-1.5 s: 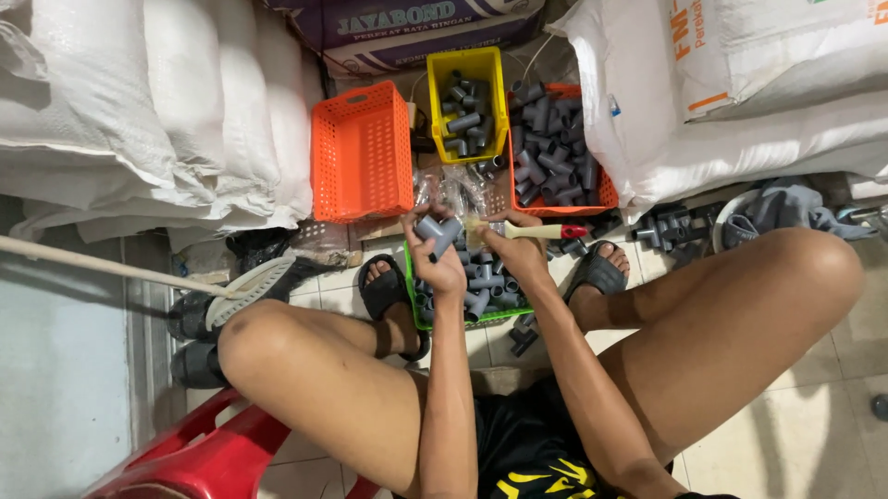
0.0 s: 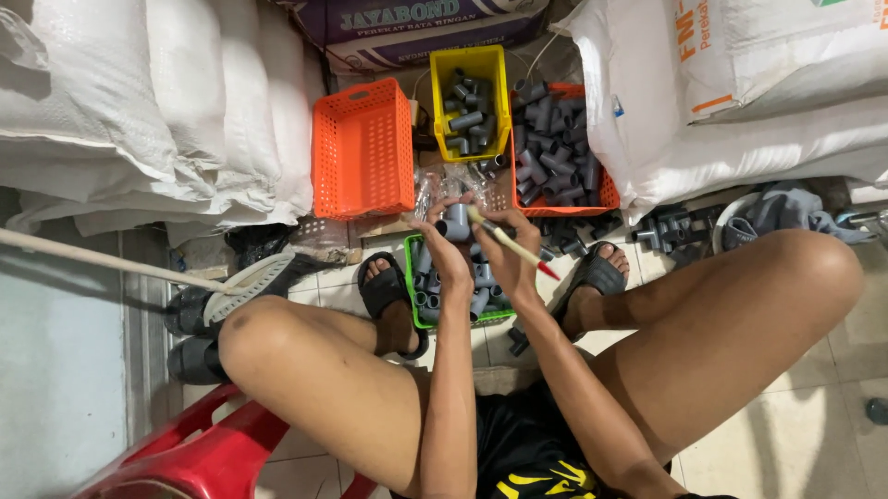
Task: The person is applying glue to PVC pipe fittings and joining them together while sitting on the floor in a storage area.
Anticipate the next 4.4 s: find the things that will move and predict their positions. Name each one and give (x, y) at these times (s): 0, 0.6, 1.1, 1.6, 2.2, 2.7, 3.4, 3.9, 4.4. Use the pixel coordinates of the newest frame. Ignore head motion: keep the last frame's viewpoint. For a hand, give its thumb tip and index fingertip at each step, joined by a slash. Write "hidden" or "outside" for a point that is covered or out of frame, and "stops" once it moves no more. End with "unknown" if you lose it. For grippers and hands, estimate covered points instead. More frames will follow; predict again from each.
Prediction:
paintbrush with cream handle and red tip: (511, 244) (524, 239) (510, 256) (529, 221) (537, 233) (531, 234) (524, 244) (534, 236) (533, 244)
gray PVC tee fitting: (454, 223) (441, 222) (455, 214) (454, 218) (455, 205) (459, 218) (465, 215) (460, 219) (456, 221)
left hand: (407, 222)/(451, 199) (413, 208)/(434, 187) (430, 205)/(451, 187) (429, 206)/(444, 193) (465, 203)/(442, 186) (462, 225)/(461, 197) (475, 210)/(465, 197) (472, 208)/(460, 203) (465, 212)/(453, 207)
right hand: (473, 228)/(480, 217) (479, 225)/(485, 215) (477, 223)/(484, 217) (476, 238)/(476, 229) (492, 209)/(497, 200) (486, 213)/(485, 207) (476, 219)/(478, 212) (486, 225)/(485, 223) (470, 225)/(472, 223)

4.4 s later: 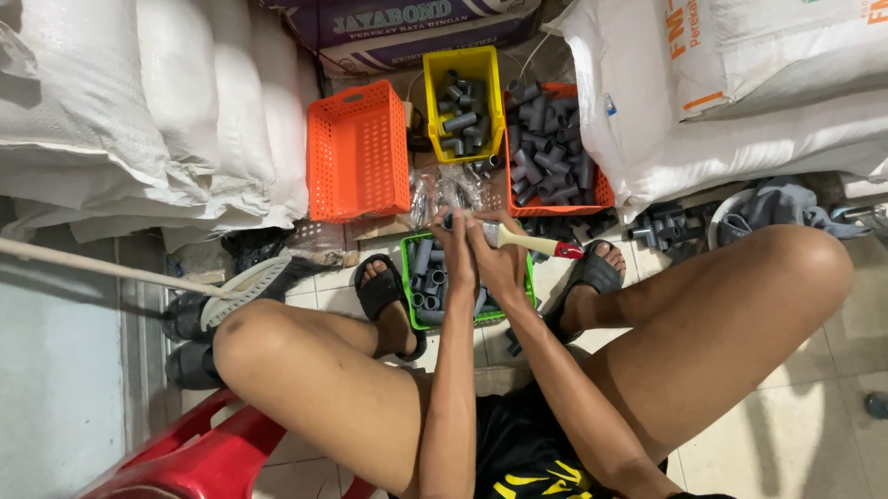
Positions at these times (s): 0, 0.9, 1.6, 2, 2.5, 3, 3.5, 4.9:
paintbrush with cream handle and red tip: (527, 243) (523, 231) (523, 223) (520, 216) (522, 220) (514, 233) (544, 230) (504, 241)
gray PVC tee fitting: (451, 220) (445, 218) (442, 215) (444, 219) (443, 203) (435, 220) (464, 211) (463, 205)
left hand: (460, 212)/(448, 207) (447, 204)/(438, 215) (448, 214)/(428, 197) (462, 207)/(441, 225) (435, 189)/(425, 189) (418, 211)/(432, 205) (436, 206)/(445, 195) (434, 216)/(447, 211)
right hand: (464, 224)/(466, 222) (473, 224)/(474, 226) (457, 216)/(460, 211) (465, 210)/(467, 205) (457, 211)/(459, 207) (455, 220)/(456, 214) (496, 206)/(497, 204) (471, 217)/(470, 213)

